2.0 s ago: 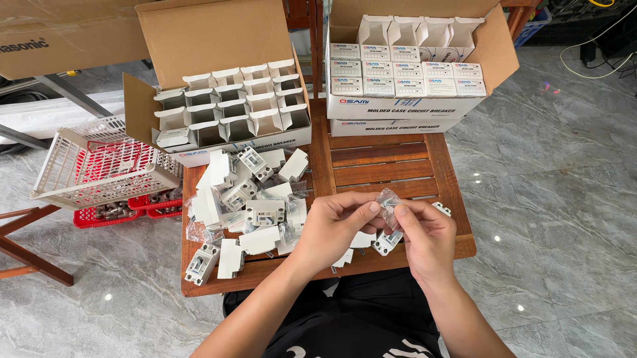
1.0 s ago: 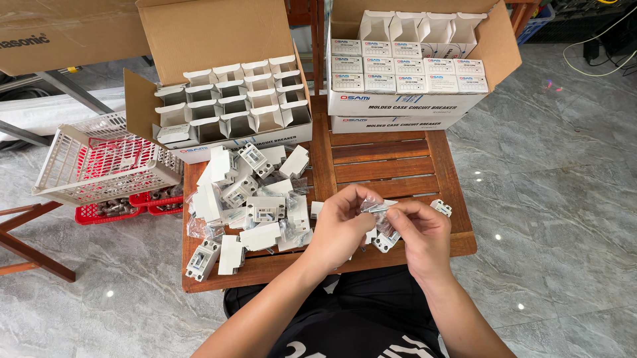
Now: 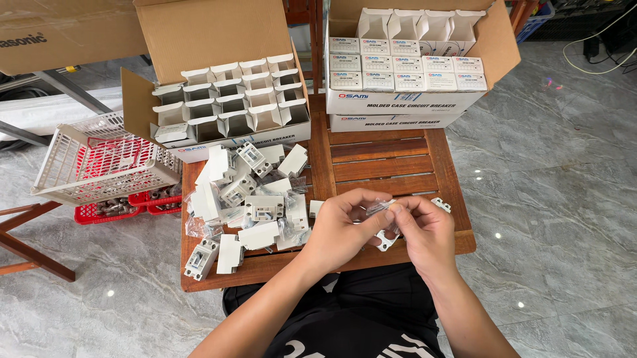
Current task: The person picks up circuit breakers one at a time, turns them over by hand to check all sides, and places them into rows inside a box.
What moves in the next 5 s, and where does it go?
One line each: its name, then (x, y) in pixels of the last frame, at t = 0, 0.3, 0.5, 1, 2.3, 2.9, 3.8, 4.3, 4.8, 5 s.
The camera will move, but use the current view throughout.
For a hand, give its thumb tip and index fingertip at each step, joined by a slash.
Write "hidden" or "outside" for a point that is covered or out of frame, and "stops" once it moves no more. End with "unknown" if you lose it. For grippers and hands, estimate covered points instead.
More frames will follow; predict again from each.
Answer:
left hand: (392, 214)/(392, 199) (377, 213)/(386, 199) (371, 212)/(376, 196) (380, 210)/(384, 195) (368, 198)/(362, 189) (351, 210)/(359, 198) (365, 217)/(368, 215) (361, 217)/(367, 194) (364, 215)/(372, 204) (361, 209)/(368, 207)
right hand: (394, 206)/(391, 209) (397, 206)/(392, 209) (386, 215)/(387, 215) (382, 208)/(380, 202) (390, 211)/(387, 206) (371, 213)/(369, 211) (390, 212)/(390, 204) (383, 214)/(377, 199) (382, 219)/(375, 206) (381, 217)/(374, 207)

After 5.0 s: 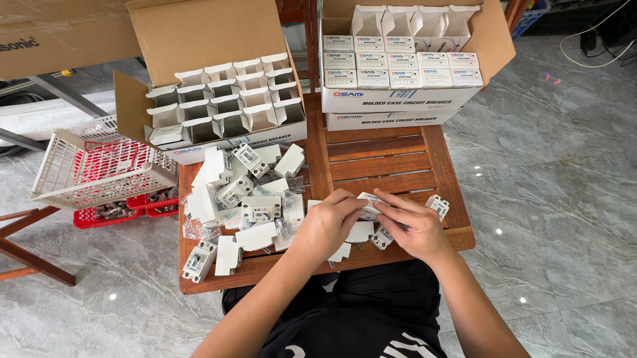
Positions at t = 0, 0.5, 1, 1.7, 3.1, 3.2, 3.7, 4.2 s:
small white Osami breaker box: (369, 206) (372, 207) (381, 97) (353, 11) (337, 30) stops
small white Osami breaker box: (368, 21) (368, 21) (368, 21) hidden outside outside (406, 173) (367, 176)
left hand: (359, 209)/(366, 206) (355, 213)/(360, 216) (361, 114)/(370, 84) (325, 24)/outside (350, 60)/(349, 51) (348, 62)/(348, 52) (387, 190)/(379, 155) (328, 198)/(340, 186)
right hand: (379, 216)/(371, 206) (377, 221)/(370, 210) (384, 109)/(382, 74) (358, 24)/outside outside outside (408, 144)/(406, 134) (409, 171)/(408, 156)

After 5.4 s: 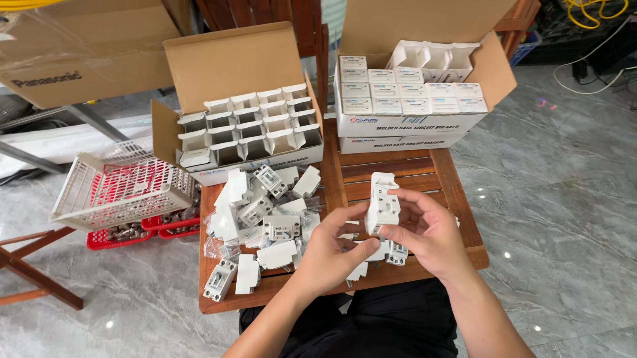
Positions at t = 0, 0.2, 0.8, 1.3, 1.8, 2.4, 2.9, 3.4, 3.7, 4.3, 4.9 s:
white circuit breaker: (383, 212) (382, 217) (397, 215) (394, 225) (390, 222) (391, 227) (391, 230) (394, 225) (389, 217) (391, 222) (394, 228)
left hand: (379, 243)/(366, 206) (383, 228)/(372, 206) (397, 242)/(380, 186) (381, 235)/(396, 204) (393, 244)/(391, 205) (381, 232)/(374, 195) (396, 241)/(392, 209) (373, 228)/(379, 192) (395, 240)/(387, 201) (396, 249)/(379, 193) (398, 249)/(387, 199)
right hand: (378, 232)/(388, 191) (379, 241)/(384, 207) (395, 238)/(402, 201) (397, 248)/(390, 199) (404, 246)/(388, 206) (385, 260)/(390, 199) (391, 244)/(390, 205) (393, 257)/(396, 203) (407, 245)/(394, 194) (396, 249)/(396, 212) (387, 249)/(394, 212)

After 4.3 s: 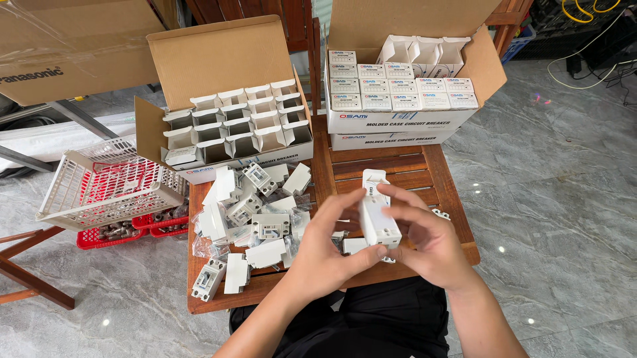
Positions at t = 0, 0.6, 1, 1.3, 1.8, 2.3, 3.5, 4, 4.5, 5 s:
left hand: (383, 250)/(367, 193) (385, 250)/(375, 198) (371, 240)/(382, 210) (377, 237)/(372, 199) (388, 244)/(386, 204) (385, 252)/(377, 203) (386, 263)/(368, 185) (387, 264)/(371, 186) (378, 237)/(382, 212) (348, 225)/(359, 184)
right hand: (384, 249)/(384, 212) (377, 249)/(384, 211) (394, 245)/(374, 200) (372, 263)/(373, 200) (386, 240)/(377, 208) (383, 256)/(382, 196) (390, 240)/(383, 208) (386, 237)/(384, 199) (407, 220)/(375, 208) (387, 244)/(382, 201)

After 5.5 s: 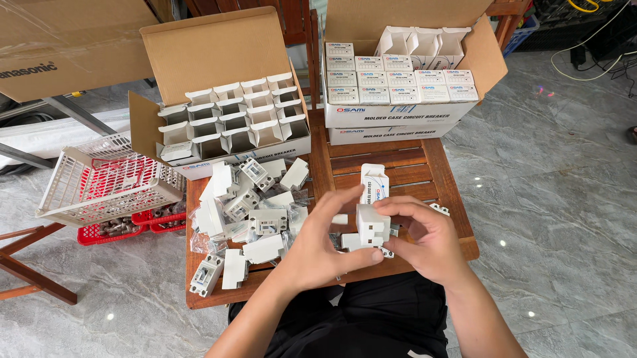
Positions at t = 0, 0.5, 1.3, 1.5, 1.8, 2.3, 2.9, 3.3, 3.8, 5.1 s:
white circuit breaker: (373, 226) (372, 224) (371, 235) (366, 234) (364, 229) (365, 238) (360, 228) (382, 209) (427, 185) (400, 185)
left hand: (379, 257)/(363, 191) (377, 260)/(361, 184) (351, 208)/(386, 203) (348, 210)/(384, 210) (345, 200)/(384, 202) (349, 205)/(387, 209) (342, 200)/(375, 202) (375, 204)/(379, 187) (387, 206)/(372, 178) (381, 215)/(372, 190)
right hand: (375, 242)/(378, 211) (380, 242)/(382, 202) (364, 238)/(368, 225) (357, 235)/(362, 217) (356, 252)/(363, 224) (365, 242)/(375, 221) (355, 246)/(365, 236) (378, 236)/(391, 209) (438, 189)/(430, 177) (395, 193)/(402, 172)

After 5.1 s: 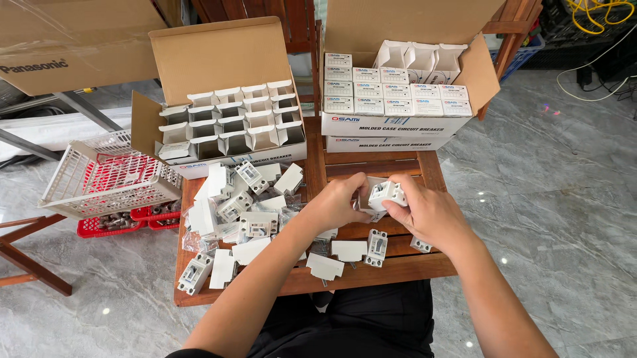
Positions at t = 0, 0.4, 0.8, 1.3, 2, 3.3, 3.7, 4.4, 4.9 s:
white circuit breaker: (388, 196) (383, 200) (370, 203) (373, 208) (377, 206) (377, 206) hidden hidden hidden
small clear bag of screws: (294, 201) (294, 201) (294, 201) (308, 198) (335, 192) (365, 239) (380, 209) (361, 205) hidden
left hand: (370, 224)/(362, 199) (365, 224)/(361, 197) (366, 224)/(361, 197) (286, 195)/(291, 199) (334, 200)/(329, 190) (363, 242)/(364, 233) (373, 201)/(361, 180) (356, 201)/(358, 196) (365, 210)/(363, 206)
right hand: (383, 203)/(392, 183) (383, 215)/(386, 195) (374, 216)/(381, 213) (384, 213)/(382, 209) (394, 235)/(390, 224) (367, 248)/(367, 234) (392, 216)/(389, 210) (368, 208)/(366, 205) (373, 210)/(374, 205)

